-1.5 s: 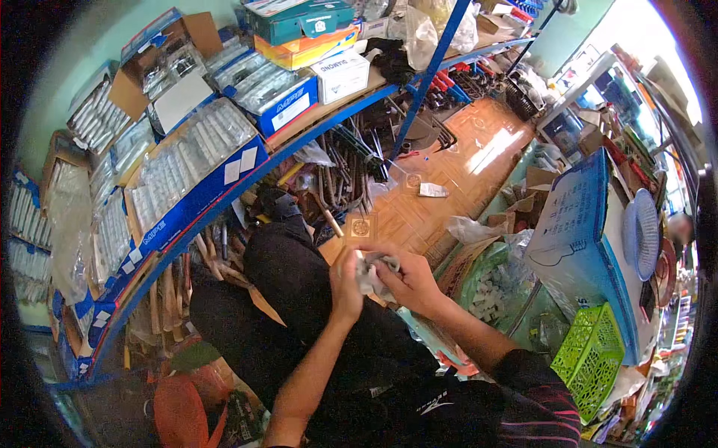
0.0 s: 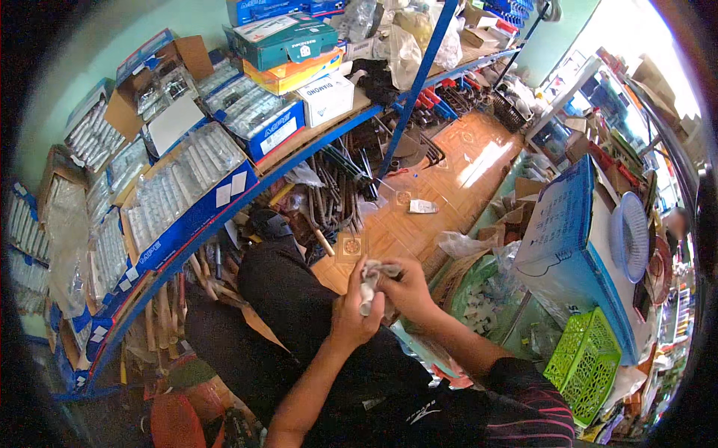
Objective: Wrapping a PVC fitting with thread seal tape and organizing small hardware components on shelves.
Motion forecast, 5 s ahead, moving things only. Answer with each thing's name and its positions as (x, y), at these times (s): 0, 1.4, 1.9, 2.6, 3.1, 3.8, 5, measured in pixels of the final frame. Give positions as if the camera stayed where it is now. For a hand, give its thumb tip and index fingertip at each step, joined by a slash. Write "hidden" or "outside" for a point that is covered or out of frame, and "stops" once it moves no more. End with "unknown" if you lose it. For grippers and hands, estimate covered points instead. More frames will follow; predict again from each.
grey-pink cloth rag: (374, 280) (319, 264) (322, 272) (337, 267) (327, 274) (343, 270) (324, 277)
white PVC tee fitting: (367, 293) (351, 295) (465, 308) hidden hidden hidden hidden
left hand: (380, 293)/(358, 258) (305, 262)/(310, 252) (314, 266)/(313, 257) (326, 262)/(329, 252) (315, 267)/(318, 258) (328, 265)/(332, 255) (319, 270)/(323, 262)
right hand: (373, 280)/(374, 274) (349, 304)/(355, 289) (470, 307)/(470, 307) (491, 337)/(497, 338) (464, 340)/(479, 340) (487, 313)/(499, 313) (447, 334)/(444, 335)

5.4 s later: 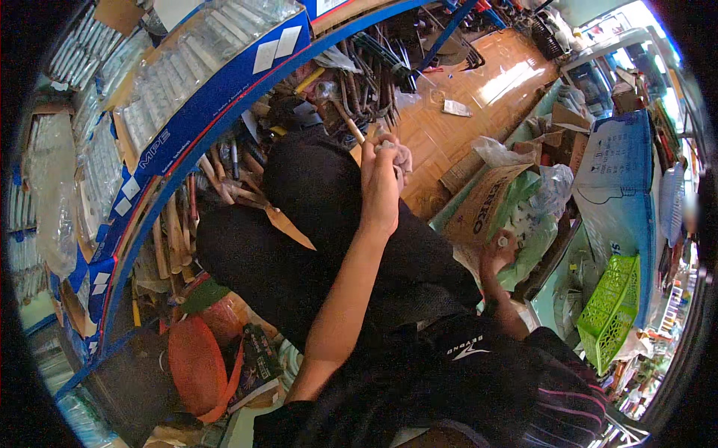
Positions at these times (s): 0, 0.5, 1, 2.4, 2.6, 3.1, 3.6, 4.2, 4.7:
grey-pink cloth rag: (397, 157) (438, 164) (411, 173) (441, 199) (441, 194) (447, 198) (451, 198) (458, 184) (435, 161)
white PVC tee fitting: (503, 241) (457, 163) (406, 156) (451, 182) (453, 181) hidden hidden hidden (456, 184)
left hand: (394, 146)/(400, 142) (428, 159)/(434, 139) (376, 144)/(408, 135) (449, 184)/(429, 186) (450, 185)/(433, 184) (452, 181)/(439, 185) (454, 188)/(441, 186) (458, 179)/(437, 185) (445, 181)/(439, 182)
right hand: (501, 229)/(508, 228) (474, 152)/(457, 150) (416, 161)/(425, 143) (464, 198)/(463, 199) (460, 201)/(459, 197) (457, 225)/(455, 211) (461, 224)/(457, 208) (462, 214)/(447, 198) (472, 188)/(463, 183)

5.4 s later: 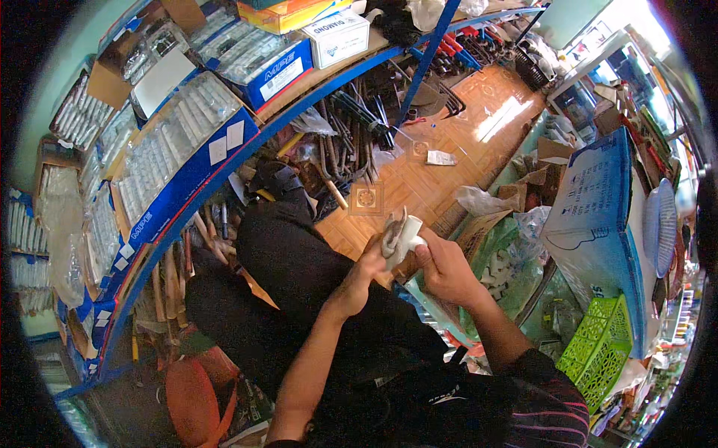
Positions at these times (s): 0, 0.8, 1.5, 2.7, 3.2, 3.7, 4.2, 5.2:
grey-pink cloth rag: (392, 235) (391, 240) (403, 250) (387, 236) (403, 251) (394, 258) (360, 244) (415, 244)
white PVC tee fitting: (407, 241) (409, 245) (368, 314) (400, 265) (395, 274) (398, 244) (391, 270) (380, 239)
left hand: (386, 258)/(396, 231) (396, 252)/(393, 268) (400, 259)/(395, 257) (393, 251)/(398, 255) (394, 249)/(400, 240) (405, 262)/(399, 251) (375, 238)/(380, 240) (386, 244)/(384, 229)
right hand: (418, 247)/(416, 238) (408, 264)/(412, 260) (380, 320)/(385, 304) (400, 274)/(410, 268) (408, 274)/(414, 264) (410, 273)/(409, 259) (404, 277)/(390, 269) (417, 253)/(416, 246)

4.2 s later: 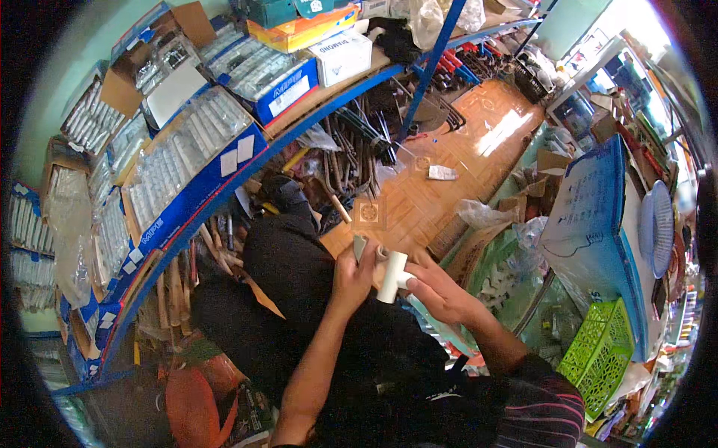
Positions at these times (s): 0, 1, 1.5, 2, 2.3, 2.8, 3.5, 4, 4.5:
grey-pink cloth rag: (365, 253) (417, 253) (402, 253) (413, 262) (412, 271) (416, 261) (410, 254) (414, 261) (412, 266)
white PVC tee fitting: (394, 278) (384, 249) (384, 249) (391, 253) (401, 260) (399, 258) (388, 250) (393, 254) (397, 256)
left hand: (379, 248)/(384, 250) (390, 253)/(388, 239) (393, 254)/(388, 239) (399, 265)/(396, 247) (407, 273)/(401, 255) (401, 266)/(394, 250) (398, 262)/(396, 252) (397, 265)/(394, 255) (402, 270)/(398, 254)
right hand: (407, 284)/(393, 277) (419, 262)/(418, 255) (417, 271)/(403, 245) (405, 276)/(409, 239) (412, 276)/(412, 253) (420, 259)/(416, 251) (413, 267)/(412, 245) (412, 273)/(418, 236) (419, 280)/(420, 260)

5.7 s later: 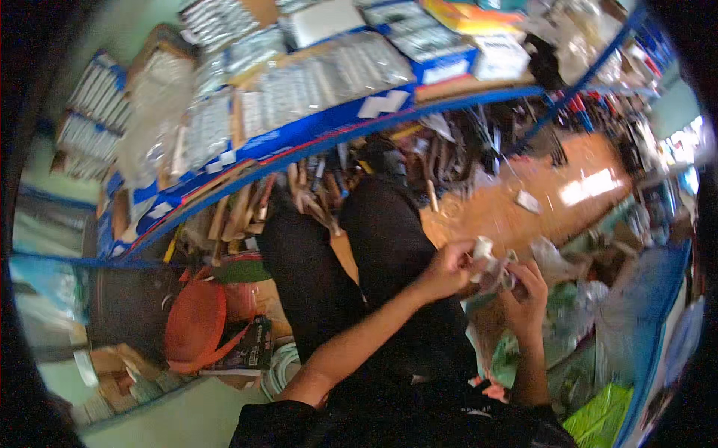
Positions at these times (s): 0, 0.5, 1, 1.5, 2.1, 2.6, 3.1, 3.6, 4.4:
grey-pink cloth rag: (496, 276) (491, 284) (487, 270) (491, 285) (540, 255) (485, 243) (461, 245) (463, 244) (480, 246)
white PVC tee fitting: (481, 253) (479, 259) (479, 242) (480, 249) (484, 249) (501, 268) (484, 285) hidden hidden
left hand: (486, 263)/(489, 254) (484, 268)/(483, 260) (480, 247)/(486, 243) (482, 256)/(483, 243) (486, 250)/(494, 245) (503, 263)/(504, 246) (487, 271)/(489, 255) (480, 264)/(484, 249) (498, 275)/(505, 264)
right hand: (503, 287)/(508, 268) (492, 291)/(493, 283) (489, 287)/(492, 265) (500, 294)/(486, 282) (532, 265)/(536, 255) (501, 276)/(508, 260) (485, 292)/(488, 286) (532, 337)/(520, 331) (521, 351)/(521, 349)

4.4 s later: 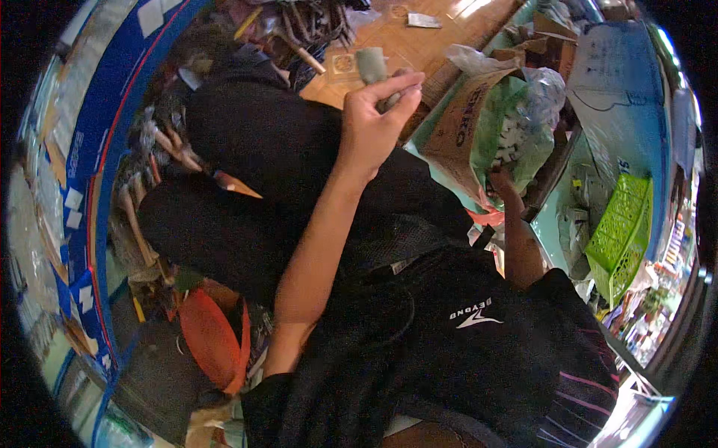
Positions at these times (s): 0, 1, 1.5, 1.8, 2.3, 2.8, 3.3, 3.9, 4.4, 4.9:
grey-pink cloth rag: (376, 73) (349, 82) (375, 127) (360, 136) (417, 95) (478, 86) hidden hidden hidden hidden
small white hardware piece: hidden hidden (490, 167) (468, 168) (425, 176) (314, 201) (100, 269) outside hidden hidden
left hand: (420, 93)/(421, 78) (383, 100)/(378, 77) (371, 94)/(381, 111) (362, 110)/(366, 127) (404, 104)/(396, 74) (387, 110)/(371, 70) (91, 250)/(94, 242) outside outside outside
right hand: (489, 167)/(488, 165) (479, 170)/(488, 167) (484, 166)/(484, 174) (457, 164)/(460, 170) (416, 110)/(417, 88) (512, 86)/(496, 76) (462, 82)/(474, 82) (448, 89)/(452, 85) (438, 99)/(440, 90) (436, 98)/(438, 91)

